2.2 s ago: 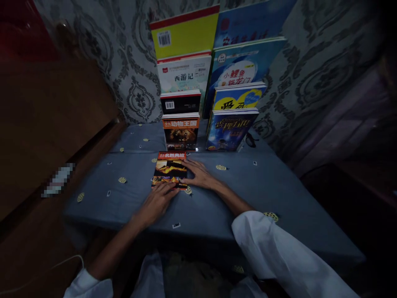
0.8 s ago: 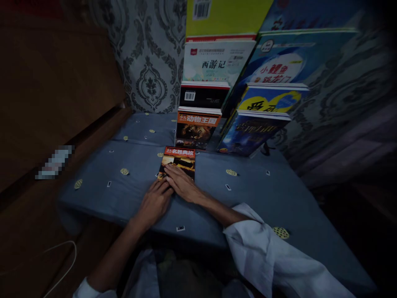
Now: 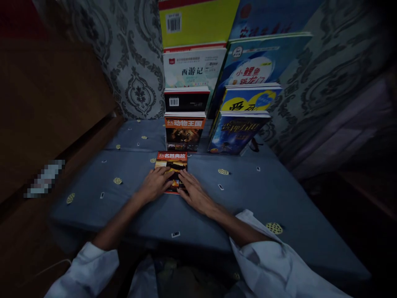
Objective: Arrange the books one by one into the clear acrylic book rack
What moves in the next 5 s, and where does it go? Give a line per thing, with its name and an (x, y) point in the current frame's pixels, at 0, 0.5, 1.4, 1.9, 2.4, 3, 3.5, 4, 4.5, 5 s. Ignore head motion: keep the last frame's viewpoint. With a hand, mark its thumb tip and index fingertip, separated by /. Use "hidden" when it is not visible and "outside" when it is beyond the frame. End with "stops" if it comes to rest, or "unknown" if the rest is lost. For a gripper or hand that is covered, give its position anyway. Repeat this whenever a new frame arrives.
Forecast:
red book with golden palace cover (名胜典故): (171, 171) (171, 171) (173, 174) (172, 176) (177, 177) (170, 183) (186, 135) (189, 130) (188, 131) (188, 140)
left hand: (172, 181)/(174, 172) (175, 166)/(178, 158) (162, 172)/(162, 162) (161, 161)/(162, 161) unknown
right hand: (177, 190)/(175, 174) (175, 195)/(175, 174) (182, 184)/(179, 174) (185, 182)/(182, 165) (190, 170)/(185, 168) (196, 188)/(186, 179) (205, 142)/(200, 143) (205, 129)/(200, 127) (204, 131)/(199, 129) (205, 132)/(198, 132)

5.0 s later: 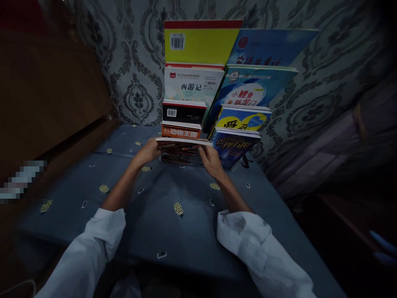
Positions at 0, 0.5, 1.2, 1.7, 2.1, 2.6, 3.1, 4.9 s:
red book with golden palace cover (名胜典故): (182, 151) (185, 145) (183, 143) (179, 145) (180, 144) (184, 145) (185, 146) (179, 144)
left hand: (164, 150)/(176, 142) (165, 147)/(173, 141) (163, 132)/(171, 115) (159, 134)/(165, 120) (160, 136)/(169, 121) (168, 139)/(178, 124) (177, 141)/(190, 128) (168, 138)/(162, 123)

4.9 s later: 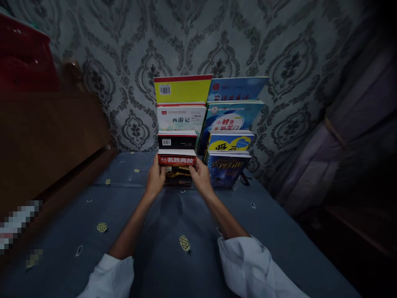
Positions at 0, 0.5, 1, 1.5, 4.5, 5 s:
left hand: (165, 166)/(159, 151) (163, 161)/(159, 149) (165, 162)/(157, 147) (165, 165)/(158, 150) (158, 153)/(161, 150) (162, 153)/(161, 144)

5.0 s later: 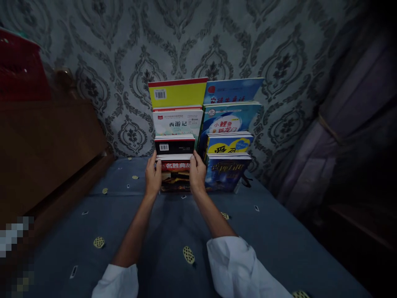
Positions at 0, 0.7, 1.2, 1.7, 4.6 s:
left hand: (160, 159)/(158, 149) (158, 160)/(158, 153) (158, 174)/(161, 169) (157, 174)/(163, 175) (155, 160)/(158, 156)
right hand: (192, 155)/(191, 150) (193, 157)/(189, 154) (191, 187)/(190, 179) (192, 185)/(190, 184) (191, 155)/(187, 157)

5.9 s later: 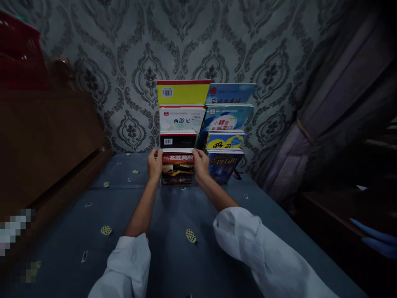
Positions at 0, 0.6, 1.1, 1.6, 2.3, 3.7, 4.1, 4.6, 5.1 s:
left hand: (160, 150)/(162, 154) (172, 155)/(169, 147) (187, 156)/(188, 149) (186, 156)/(181, 144) (176, 156)/(164, 147) (165, 166)/(155, 154) (101, 210)/(99, 200) (68, 239)/(71, 232) (71, 237)/(72, 230)
right hand: (193, 149)/(190, 149) (190, 174)/(190, 165) (191, 185)/(193, 167) (194, 174)/(197, 159) (189, 164)/(192, 149) (193, 175)/(197, 160) (184, 211)/(179, 200) (166, 233)/(159, 233) (168, 232)/(160, 233)

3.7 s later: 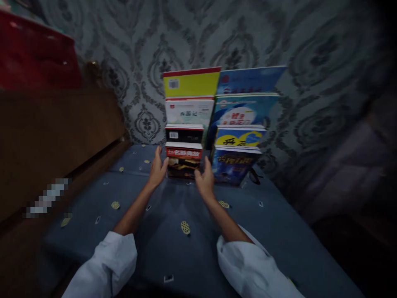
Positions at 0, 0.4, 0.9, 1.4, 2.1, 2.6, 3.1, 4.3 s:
left hand: (168, 157)/(160, 146) (113, 188)/(113, 180) (90, 204)/(92, 200) (92, 203)/(94, 199) (96, 202)/(100, 199) (163, 158)/(168, 146) (166, 141)/(169, 128) (166, 126)/(169, 119)
right hand: (196, 170)/(203, 155) (182, 202)/(180, 192) (161, 218)/(156, 216) (163, 217)/(156, 216) (169, 208)/(166, 206) (191, 157)/(186, 145) (191, 145)/(186, 132) (195, 135)/(189, 125)

